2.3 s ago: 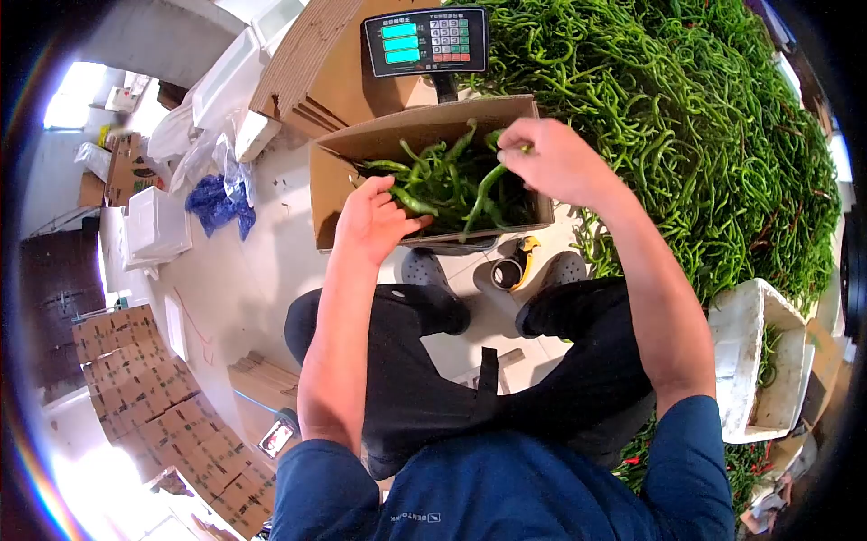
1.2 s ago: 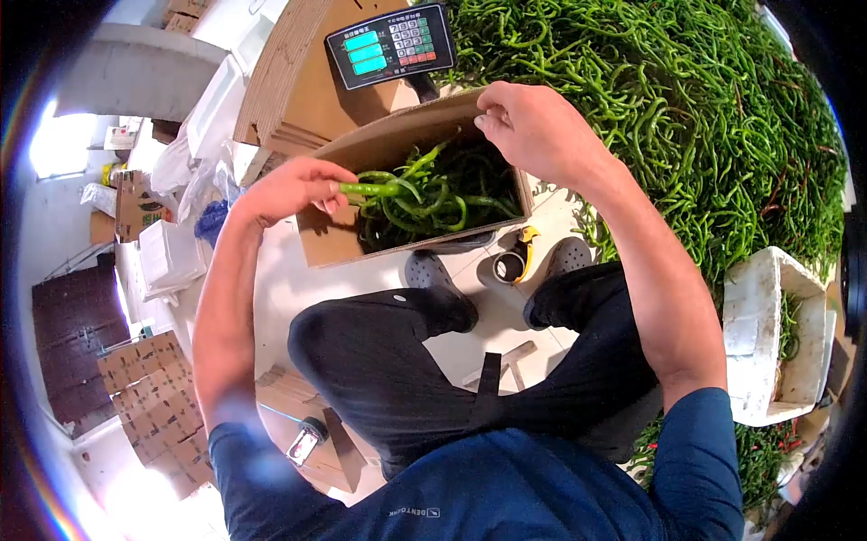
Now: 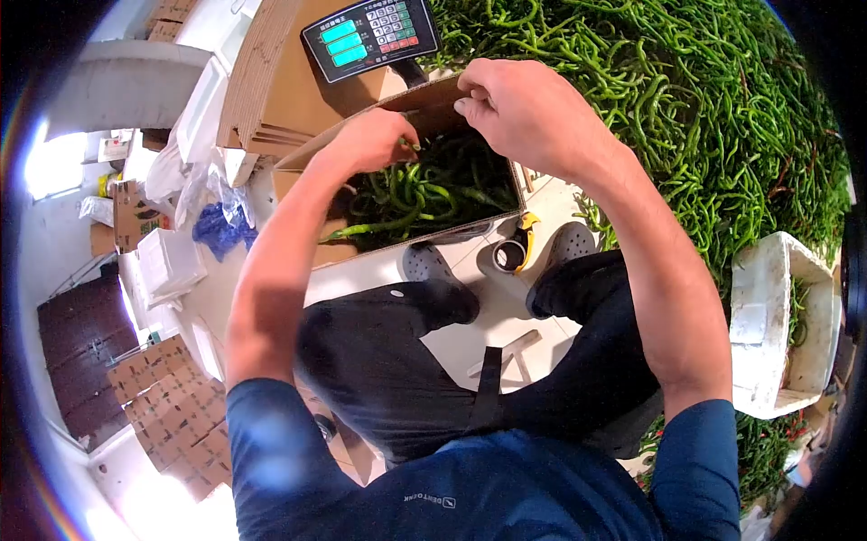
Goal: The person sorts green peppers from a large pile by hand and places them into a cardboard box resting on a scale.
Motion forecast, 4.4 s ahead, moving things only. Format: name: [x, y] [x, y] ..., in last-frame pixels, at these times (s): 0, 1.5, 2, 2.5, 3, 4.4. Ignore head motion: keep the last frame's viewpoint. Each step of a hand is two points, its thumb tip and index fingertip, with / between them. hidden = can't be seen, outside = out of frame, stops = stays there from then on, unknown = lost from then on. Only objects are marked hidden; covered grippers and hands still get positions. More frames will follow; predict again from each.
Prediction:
straight green pepper: [408, 146] [455, 123] [559, 31] hidden hidden hidden
left hand: [406, 151]/[408, 143] [411, 136]/[416, 130] [466, 114]/[476, 82] [405, 174]/[407, 146] [365, 152]/[380, 133] [370, 168]/[376, 150]
right hand: [470, 107]/[480, 95] [496, 79]/[498, 72] [508, 81]/[514, 97] [838, 302]/[833, 297] [654, 283]/[654, 288] [629, 294]/[630, 294]

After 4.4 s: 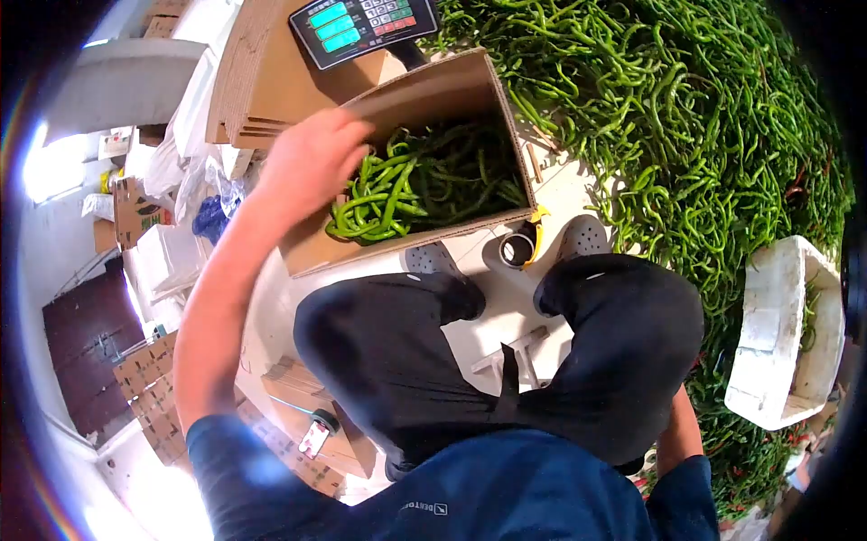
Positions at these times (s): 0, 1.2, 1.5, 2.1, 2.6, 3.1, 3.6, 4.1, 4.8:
large bunch of green peppers: hidden [728, 166] [728, 166] [735, 171] [755, 163] [771, 173] hidden hidden [227, 365]
left hand: [359, 164]/[365, 144] [675, 355]/[686, 295] [668, 350]/[674, 290] [669, 352]/[676, 293] [673, 353]/[680, 297] [672, 354]/[682, 295] [668, 358]/[689, 306] [561, 240]/[580, 200] [348, 235]/[336, 219]
right hand: [643, 297]/[644, 296] [687, 174]/[722, 165] [686, 189]/[711, 170] [713, 187]/[725, 181] [734, 183]/[744, 181] [754, 194]/[762, 185] [833, 238]/[828, 224] unknown

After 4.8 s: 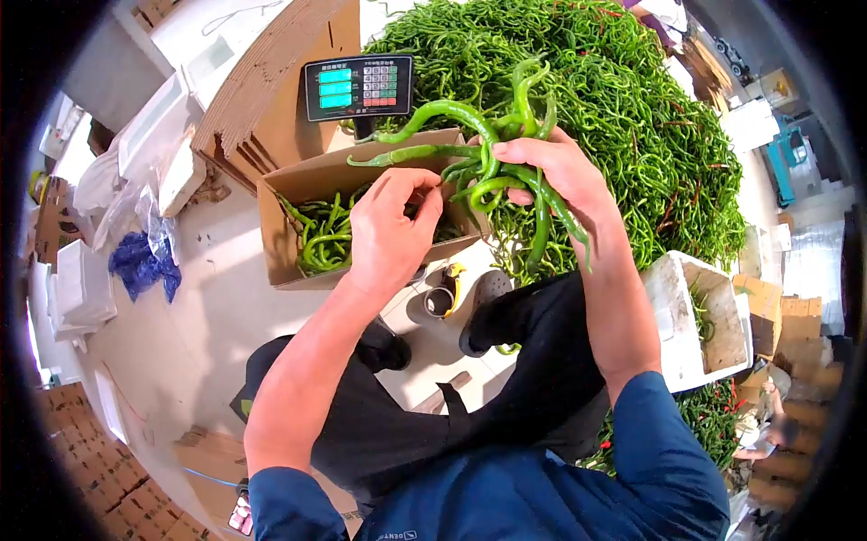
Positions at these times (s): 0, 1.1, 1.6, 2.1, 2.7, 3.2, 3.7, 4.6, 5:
large bunch of green peppers: [504, 160] [626, 175] [617, 170] [603, 164] [597, 157] [583, 153] [559, 153] [494, 129] [423, 142]
left hand: [434, 193]/[433, 181] [503, 365]/[480, 352] [545, 239]/[544, 234] [526, 222]/[534, 221] [524, 216]/[535, 209] [511, 207]/[525, 205] [506, 216]/[512, 216] [446, 231]/[454, 230] [453, 355]/[465, 347]
right hand: [498, 149]/[495, 144] [620, 152]/[590, 153] [611, 147]/[576, 143] [599, 142]/[568, 139] [598, 132]/[569, 128] [590, 133]/[567, 126] [578, 132]/[554, 126] [547, 91]/[519, 95] [457, 133]/[442, 122]

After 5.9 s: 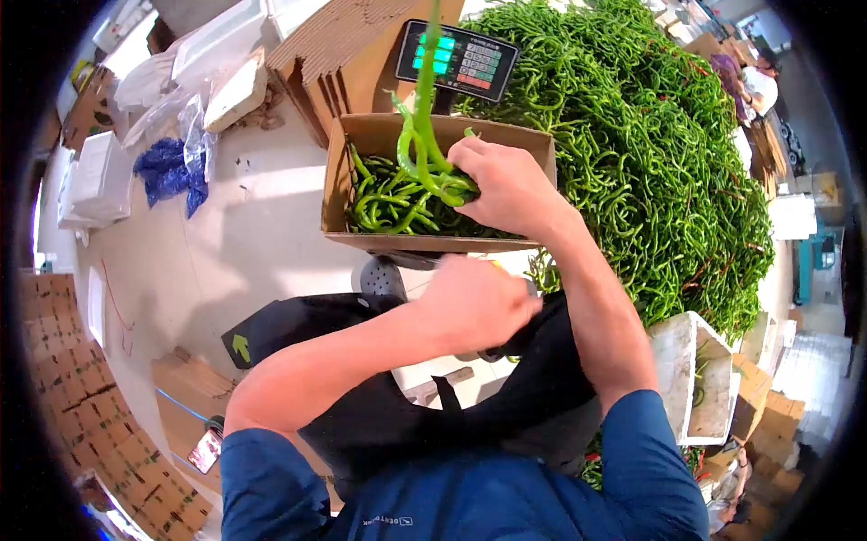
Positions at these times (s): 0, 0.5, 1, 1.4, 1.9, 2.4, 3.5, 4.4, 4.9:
large bunch of green peppers: [436, 160] [457, 184] [475, 187] [475, 187] [475, 187] [475, 187] hidden hidden hidden
long hooked green pepper: hidden hidden [435, 211] [415, 189] [438, 222] [454, 215] hidden hidden hidden
curled green peppers: hidden hidden [477, 171] [505, 170] [506, 158] [478, 195] hidden hidden hidden
curved green pepper: hidden hidden hidden hidden hidden hidden [572, 207] [614, 238] [610, 243]
left hand: [521, 301]/[491, 307] [444, 205]/[443, 206] [396, 174]/[412, 167] [345, 128]/[361, 121] [387, 143]/[404, 136] [396, 137]/[415, 129] [546, 195]/[557, 191] [583, 262]/[582, 259] [586, 273]/[584, 266]
right hand: [466, 199]/[458, 166] [483, 208]/[469, 188] [491, 171]/[479, 157] [509, 150]/[497, 140] [509, 137]/[491, 134] [483, 161]/[485, 144] [577, 198]/[565, 182] [619, 216]/[607, 188] [607, 214]/[599, 195]

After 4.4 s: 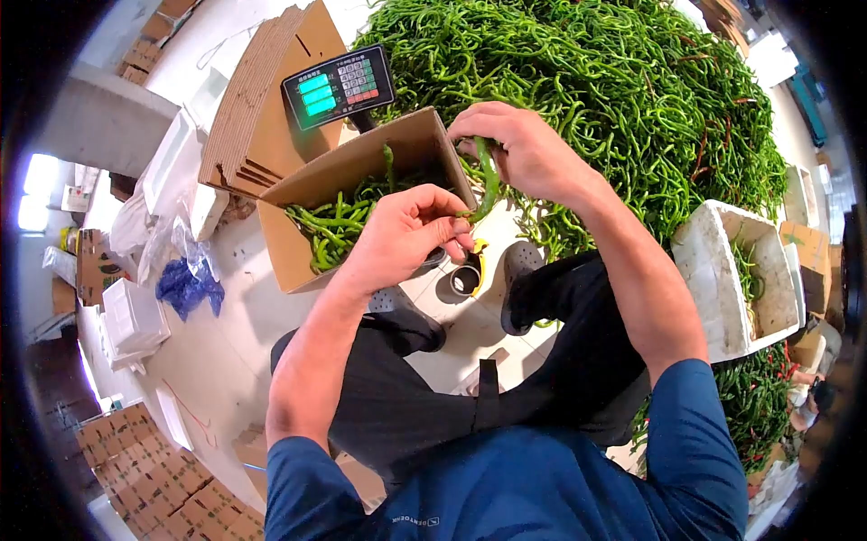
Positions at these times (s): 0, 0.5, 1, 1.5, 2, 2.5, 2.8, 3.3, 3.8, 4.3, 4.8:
curved green pepper: [489, 180] [488, 187] [464, 164] [340, 188] [362, 194] hidden hidden hidden hidden hidden hidden
left hand: [462, 223]/[464, 219] [468, 233]/[466, 226] [421, 200]/[417, 193] [472, 311]/[479, 304] [465, 235]/[471, 246] [548, 266]/[541, 269] [518, 250]/[515, 243] [570, 291]/[565, 235] [585, 268]/[580, 232] stops
right hand: [496, 151]/[455, 136] [483, 157]/[458, 145] [476, 125]/[459, 109] [385, 190]/[369, 151] [461, 254]/[434, 234] [634, 211]/[627, 200] [754, 279]/[765, 275] [613, 279]/[626, 255] [619, 219]/[622, 194] [620, 229]/[626, 202] [616, 228]/[621, 208]

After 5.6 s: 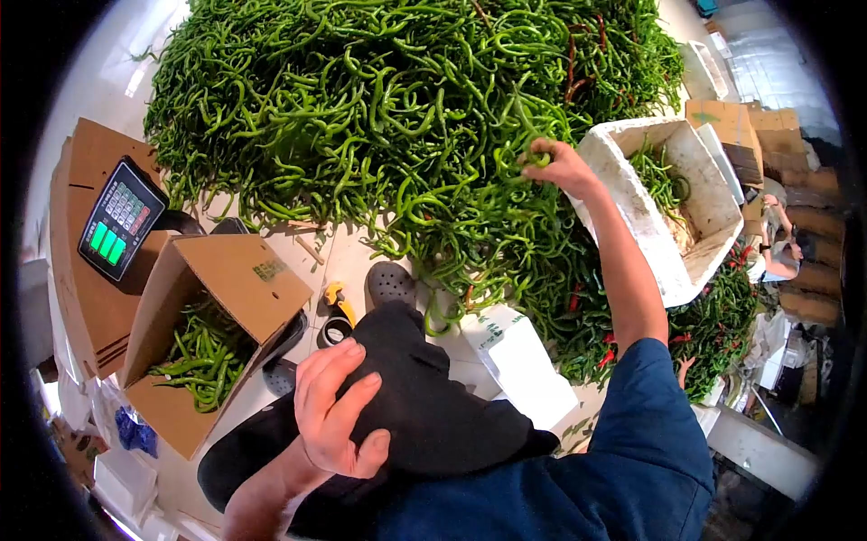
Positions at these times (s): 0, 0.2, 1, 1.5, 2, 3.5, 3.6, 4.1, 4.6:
small bunch of green peppers: [531, 146] [564, 127] [85, 343] [151, 443] [171, 407] hidden hidden hidden hidden
pair of green peppers: hidden hidden hidden hidden hidden hidden hidden [464, 204] [492, 220]
left hand: [388, 431]/[371, 379] [386, 436]/[370, 384] [361, 464]/[335, 436] [337, 478]/[305, 441] [328, 482]/[290, 451] [395, 434]/[384, 391] [393, 436]/[381, 393] [395, 444]/[379, 398] [333, 353]/[337, 338]
right hand: [523, 174]/[523, 157] [553, 135]/[555, 123] [64, 367]/[45, 331] [149, 441]/[154, 453] [253, 233]/[236, 213] [438, 235]/[435, 201] [445, 234]/[442, 202] [456, 223]/[458, 220] [505, 238]/[494, 215]

